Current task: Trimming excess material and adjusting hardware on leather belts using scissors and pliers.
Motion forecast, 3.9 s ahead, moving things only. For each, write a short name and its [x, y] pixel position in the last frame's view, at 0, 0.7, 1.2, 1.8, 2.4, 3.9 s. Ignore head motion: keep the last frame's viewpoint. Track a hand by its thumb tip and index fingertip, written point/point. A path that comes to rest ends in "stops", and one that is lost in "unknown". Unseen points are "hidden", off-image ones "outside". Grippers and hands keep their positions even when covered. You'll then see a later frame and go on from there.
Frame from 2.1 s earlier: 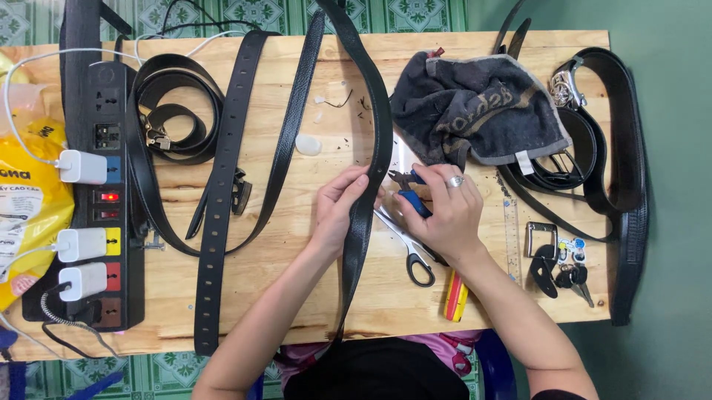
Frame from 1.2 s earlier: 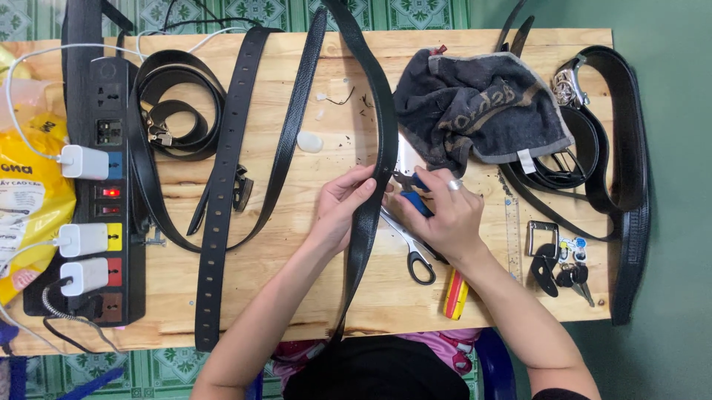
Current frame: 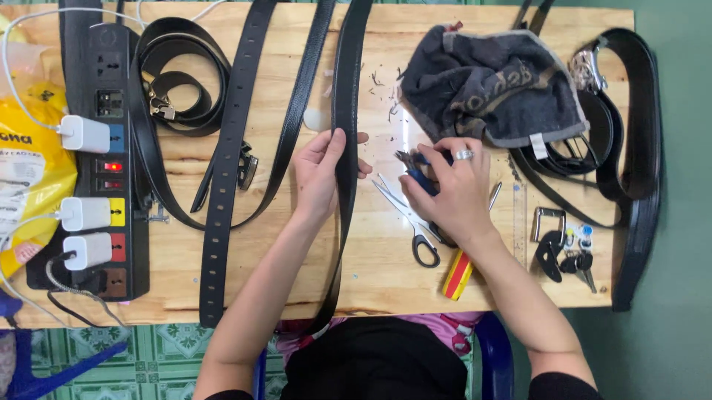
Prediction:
long black leather belt strap: [346, 144] [351, 151] [355, 145] [351, 142] [350, 150] [364, 154]
black-handled scissors: [414, 222] [427, 211] [434, 151] stops
left hand: [339, 129]/[352, 135] [340, 135]/[357, 142] [353, 143]/[355, 145] [346, 141]/[352, 134] [348, 152]/[357, 139] [370, 180]/[378, 137]
right hand: [403, 175]/[421, 150] [426, 219]/[425, 211] [451, 153]/[422, 139] [432, 165]/[421, 144] [433, 163]/[419, 144] [434, 166]/[423, 136]

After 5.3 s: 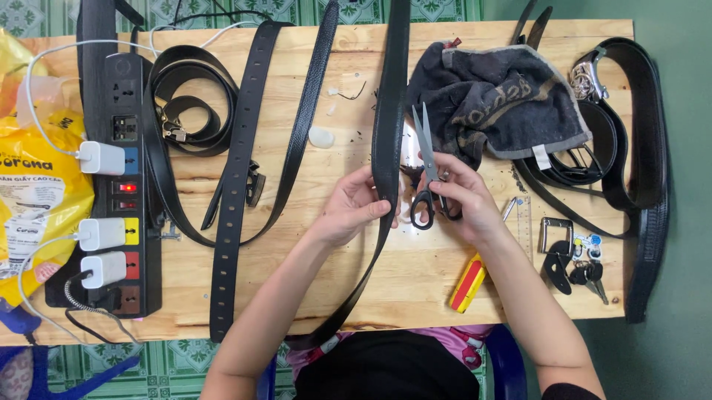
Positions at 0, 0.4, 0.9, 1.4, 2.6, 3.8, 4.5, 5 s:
long black leather belt strap: [386, 176] [389, 180] [387, 171] [390, 181] [383, 179] [376, 141] [434, 139] [440, 139]
black-handled scissors: [429, 171] [429, 170] [439, 162] [469, 147] [448, 160] [491, 155] [468, 166] [453, 167]
left hand: [390, 206]/[397, 165] [399, 214]/[402, 182] [389, 179]/[387, 153] [398, 200]/[379, 146] [395, 189]/[382, 161] [380, 155]/[373, 151] [422, 159]/[443, 140] [428, 162]/[438, 129]
right hand: [435, 182]/[425, 157] [437, 177]/[431, 152] [442, 170]/[440, 144] [464, 164]/[466, 144] [453, 174]/[464, 152] [456, 189]/[487, 184] [479, 188]/[500, 180] [460, 190]/[489, 187]

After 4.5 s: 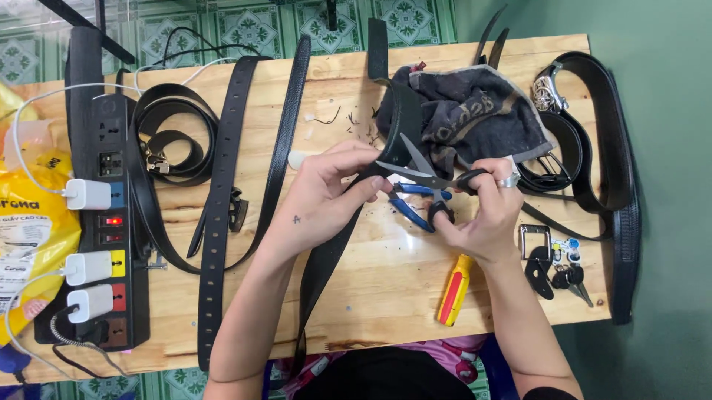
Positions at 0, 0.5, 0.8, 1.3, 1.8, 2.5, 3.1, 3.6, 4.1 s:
long black leather belt strap: [389, 160] [397, 160] [403, 159] [408, 161] [408, 164] [410, 167] [394, 161] [367, 141] [378, 155]
black-handled scissors: [434, 181] [419, 183] [422, 183] [419, 181] [416, 182] [417, 179] [442, 183] [475, 174] [458, 161]
left hand: [381, 180]/[396, 161] [389, 181]/[393, 151] [393, 179]/[398, 150] [401, 185]/[406, 160] [399, 186]/[404, 160] [404, 189]/[408, 169] [400, 176]/[403, 154] [369, 153]/[374, 137] [379, 173]/[375, 161]
right hand: [446, 201]/[464, 193] [428, 205]/[454, 200] [427, 208]/[458, 196] [420, 206]/[452, 197] [415, 213]/[449, 197] [407, 207]/[448, 197] [411, 209]/[438, 202] [426, 192]/[465, 193] [430, 189]/[439, 172]

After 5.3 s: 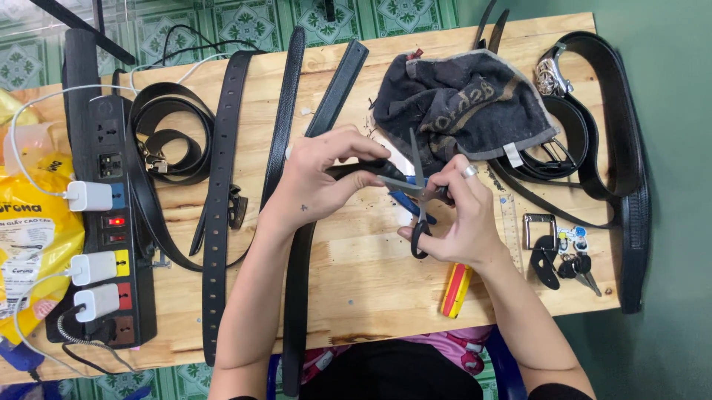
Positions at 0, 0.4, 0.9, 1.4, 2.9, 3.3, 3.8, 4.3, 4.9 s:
long black leather belt strap: [383, 169] [387, 177] [387, 181] [389, 179] [336, 179] [337, 190] [341, 194] [350, 202] [363, 220]
blue-handled cutting pliers: [407, 197] [407, 197] [407, 197] [407, 197] [407, 197] [407, 197] [401, 196] [423, 192] [405, 214]
black-handled scissors: [422, 193] [412, 197] [406, 200] [405, 198] [465, 148] [491, 154] [481, 159] stops
left hand: [386, 179]/[387, 158] [389, 180]/[387, 172] [391, 185]/[389, 181] [391, 185]/[393, 179] [336, 190]/[333, 168] [340, 201]/[338, 169] [347, 203]/[337, 177] [355, 205]/[354, 195] [363, 219]/[372, 214]
right hand: [397, 224]/[429, 194] [398, 225]/[427, 190] [393, 238]/[423, 198] [383, 238]/[420, 206] [467, 176]/[486, 170] [482, 179]/[495, 176] [406, 217]/[416, 200] [420, 211]/[415, 175] [389, 231]/[390, 196]

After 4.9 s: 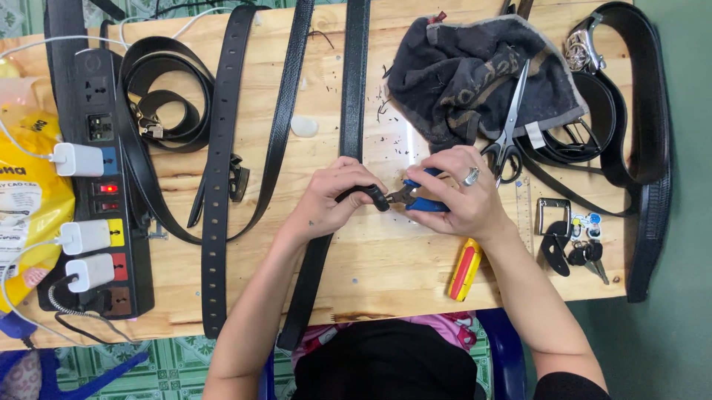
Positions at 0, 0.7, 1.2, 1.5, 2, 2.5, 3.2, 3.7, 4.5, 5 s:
left hand: [378, 197]/[388, 192] [374, 201]/[384, 201] [377, 204]/[385, 202] [378, 202]/[386, 202] [381, 196]/[387, 186] [382, 189]/[379, 181] [383, 191]/[379, 180] [376, 187]/[372, 183] [374, 184]/[374, 184] [367, 180]/[373, 183]
right hand: [405, 211]/[408, 173] [400, 217]/[401, 183] [398, 220]/[398, 188] [401, 218]/[405, 188] [407, 208]/[411, 172] [404, 206]/[413, 168] [403, 208]/[405, 177] stops

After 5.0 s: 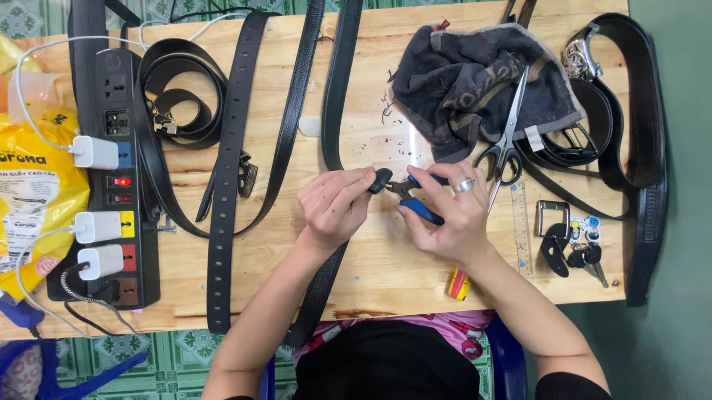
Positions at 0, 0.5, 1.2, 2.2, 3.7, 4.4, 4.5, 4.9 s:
blue-handled cutting pliers: [417, 197] [414, 204] [417, 207] [424, 201] [416, 206] [435, 182] [428, 185] [427, 195]
left hand: [372, 173]/[377, 177] [364, 185]/[379, 182] [375, 176]/[383, 180] [370, 182]/[385, 181] [376, 187]/[383, 184] [384, 183]/[383, 172] [381, 189]/[377, 171] [377, 180]/[373, 157]
right hand: [400, 206]/[408, 167] [398, 210]/[397, 175] [402, 214]/[396, 184] [407, 211]/[408, 167] [405, 210]/[399, 186] [436, 189]/[416, 172] [442, 190]/[406, 177] [441, 205]/[414, 177]

